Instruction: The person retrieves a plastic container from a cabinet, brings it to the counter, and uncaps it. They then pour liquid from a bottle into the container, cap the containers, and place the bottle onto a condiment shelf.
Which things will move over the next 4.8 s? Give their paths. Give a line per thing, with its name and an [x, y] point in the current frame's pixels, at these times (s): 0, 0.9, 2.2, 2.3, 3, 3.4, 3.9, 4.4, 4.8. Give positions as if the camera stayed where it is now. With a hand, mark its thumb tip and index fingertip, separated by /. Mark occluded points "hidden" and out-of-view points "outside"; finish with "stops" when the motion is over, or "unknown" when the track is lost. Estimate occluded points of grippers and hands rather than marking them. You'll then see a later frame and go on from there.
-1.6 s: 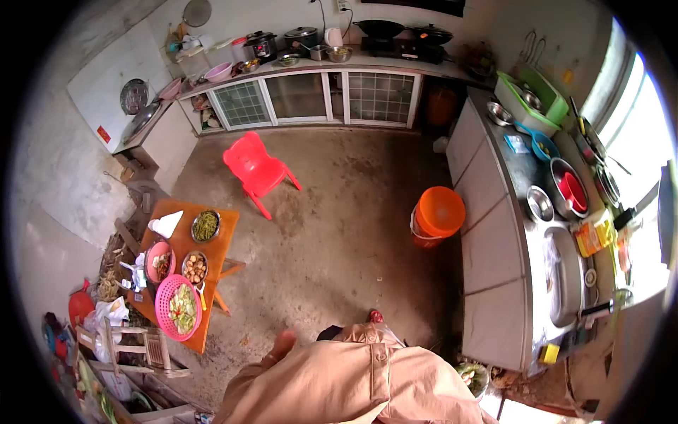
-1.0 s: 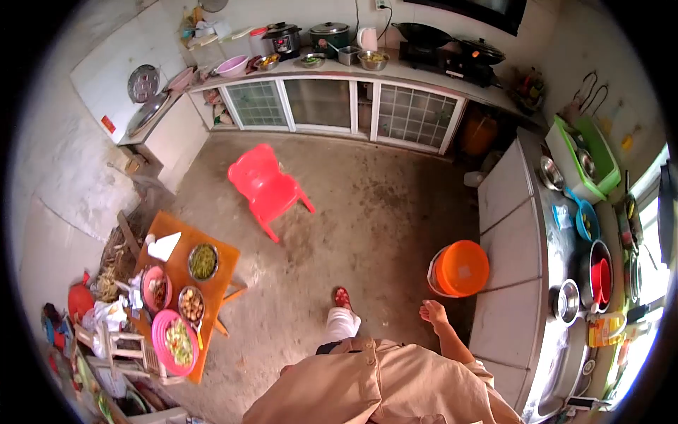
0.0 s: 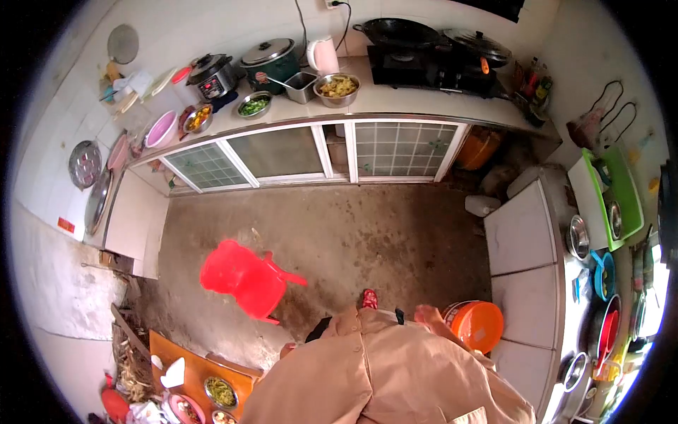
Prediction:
translucent white plastic jug: hidden hidden hidden hidden [333, 160] [310, 144] [263, 136] [220, 117] [222, 108]
white screw cap of the translucent jug: hidden hidden hidden hidden [338, 149] [324, 133] [279, 120] [235, 102] [238, 93]
left hand: [298, 338]/[296, 334] [312, 175]/[316, 168] [339, 148]/[335, 149] [339, 147]/[335, 148] [332, 168]/[322, 162] [307, 155]/[299, 142] [259, 140]/[246, 137] [218, 122]/[212, 117] [218, 112]/[215, 108]
right hand: [418, 308]/[415, 308] [410, 262]/[408, 268] [395, 304]/[395, 309] [395, 302]/[395, 305] [401, 263]/[399, 265] [333, 130]/[340, 132] [277, 119]/[279, 119] [233, 104]/[234, 101] [234, 95]/[238, 95]

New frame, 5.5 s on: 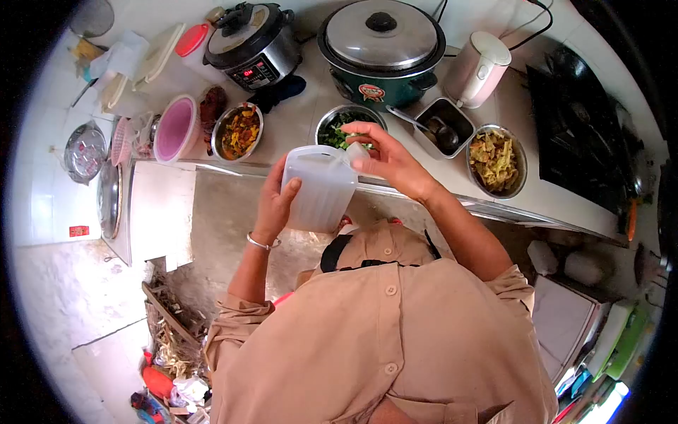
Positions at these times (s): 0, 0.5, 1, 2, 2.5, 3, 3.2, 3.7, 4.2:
translucent white plastic jug: [319, 188] [294, 185] [294, 192] [296, 196] [295, 145] [308, 141] [313, 139] [325, 129] [305, 133]
white screw cap of the translucent jug: [358, 155] [375, 154] [360, 166] [369, 183] [445, 248] hidden hidden hidden hidden
left hand: [300, 179]/[292, 154] [277, 183]/[269, 153] [276, 196]/[271, 158] [283, 211]/[283, 167] [295, 154]/[281, 127] [310, 152]/[297, 117] [315, 151]/[305, 118] [327, 142]/[318, 110] [304, 148]/[295, 112]
right hand: [355, 159]/[349, 143] [361, 131]/[363, 137] [335, 174]/[339, 174] [347, 185]/[345, 185] [447, 236]/[444, 237] [448, 268]/[446, 267] stops

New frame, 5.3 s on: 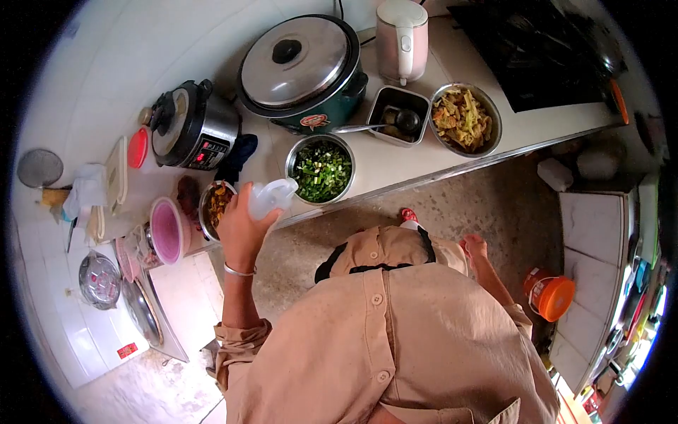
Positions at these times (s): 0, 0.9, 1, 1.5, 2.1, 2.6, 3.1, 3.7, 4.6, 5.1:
translucent white plastic jug: [271, 198] [263, 202] [262, 198] [240, 229] [234, 247] [247, 210] [263, 214] [341, 215] [412, 225] [410, 246]
white screw cap of the translucent jug: hidden hidden hidden hidden hidden hidden hidden [405, 193] [448, 215] [441, 243]
left hand: [277, 211]/[251, 185] [268, 212]/[239, 192] [266, 208]/[237, 188] [248, 259]/[213, 209] [248, 291]/[201, 237] [250, 232]/[218, 202] [268, 227]/[242, 204] [341, 239]/[317, 198] [415, 245]/[396, 206] [407, 263]/[398, 230]
right hand: [465, 233]/[463, 234] [464, 231]/[461, 231] [463, 231]/[460, 231] [463, 236]/[461, 235] [462, 232]/[461, 231] [461, 244]/[461, 240] [455, 235]/[457, 232] [410, 209]/[403, 182] [454, 203]/[448, 204] [445, 242]/[444, 240]

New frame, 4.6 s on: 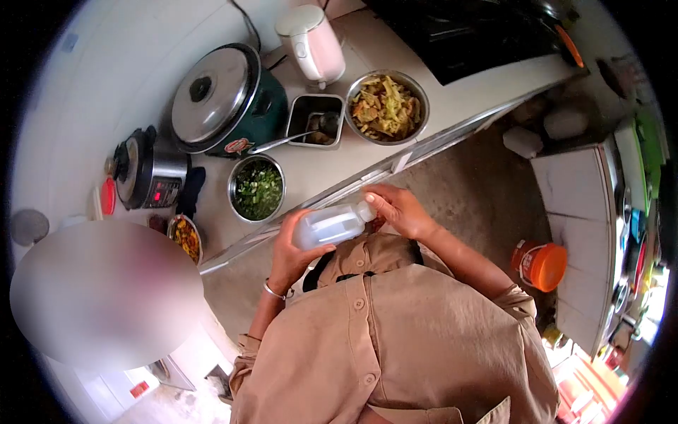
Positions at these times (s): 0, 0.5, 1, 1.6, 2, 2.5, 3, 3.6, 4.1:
translucent white plastic jug: [328, 228] [341, 248] [370, 253] [414, 248] [421, 242] [415, 238] [417, 235] [403, 221] [393, 212]
white screw cap of the translucent jug: [367, 211] [372, 240] [399, 249] [434, 247] [441, 250] [430, 252] [430, 247] [409, 230] [407, 216]
white-framed sliding glass cabinet door: hidden hidden [322, 196] [322, 196] [322, 196] [335, 194] [314, 196] [290, 208] [290, 208]
left hand: [334, 247]/[311, 213] [341, 265]/[328, 234] [365, 266]/[360, 237] [411, 261]/[412, 234] [416, 236]/[416, 218] [363, 175]/[367, 163] [347, 188]/[357, 171] [374, 241]/[379, 215] [381, 230]/[384, 210]
right hand: [367, 198]/[369, 199] [373, 239]/[378, 236] [397, 256]/[402, 249] [436, 247]/[437, 244] [437, 250]/[440, 248] [426, 251]/[430, 250] [426, 247]/[430, 246] [407, 233]/[412, 226] [403, 218]/[408, 214]

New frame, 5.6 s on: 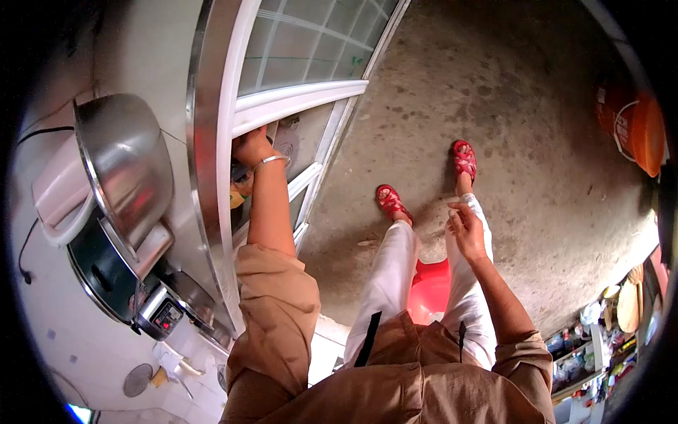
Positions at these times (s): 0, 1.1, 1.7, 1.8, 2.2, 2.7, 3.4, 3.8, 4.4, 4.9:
plastic jug of dark sauce: hidden [262, 152] [312, 212] [335, 232] [509, 339] hidden hidden hidden hidden hidden
left hand: [249, 115]/[229, 119] [233, 170]/[233, 167] [298, 216]/[301, 217] [322, 235]/[322, 233] [482, 343]/[470, 331] unknown
right hand: [451, 213]/[449, 207] [495, 238]/[493, 232] [497, 268]/[493, 270] [502, 277]/[494, 286] [565, 305]/[564, 296] unknown

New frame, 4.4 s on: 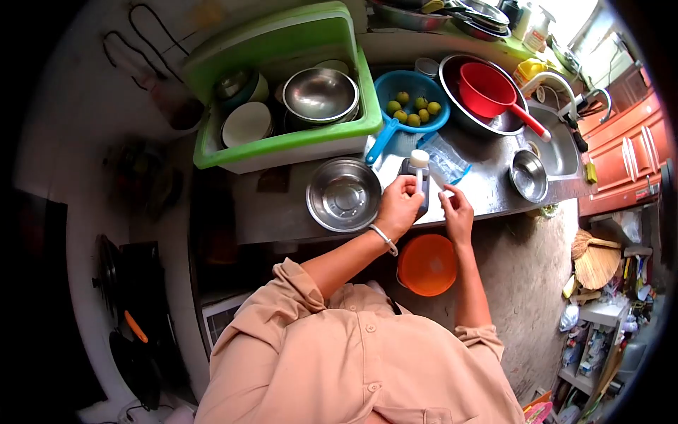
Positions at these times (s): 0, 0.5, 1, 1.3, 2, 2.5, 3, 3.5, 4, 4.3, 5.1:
wide stainless steel bowl: [343, 194] [343, 194] [346, 197] [341, 225] [334, 222] [448, 263] [554, 223] [540, 179] [553, 172] [560, 157] [545, 171]
small stainless steel bowl: [529, 176] [529, 176] [529, 176] [529, 176] [529, 176] [529, 176] [529, 176] [529, 176] [542, 177] [554, 161] hidden
left hand: [423, 193]/[421, 183] [405, 205]/[401, 196] [337, 225]/[341, 233] [325, 252]/[331, 265] [320, 250]/[328, 265] [411, 285]/[411, 299] [415, 288]/[418, 286] [402, 293]/[404, 291] [384, 299]/[385, 297] [376, 307]/[374, 302] [323, 327]/[326, 328]
right hand: [441, 194]/[446, 185] [433, 211]/[434, 201] [445, 228]/[439, 227] [473, 257]/[461, 265] [407, 255]/[400, 260] [452, 282]/[449, 278] [549, 248]/[548, 245] [538, 198]/[540, 201] [550, 187]/[549, 189] [561, 173]/[560, 178] [392, 316]/[388, 312]

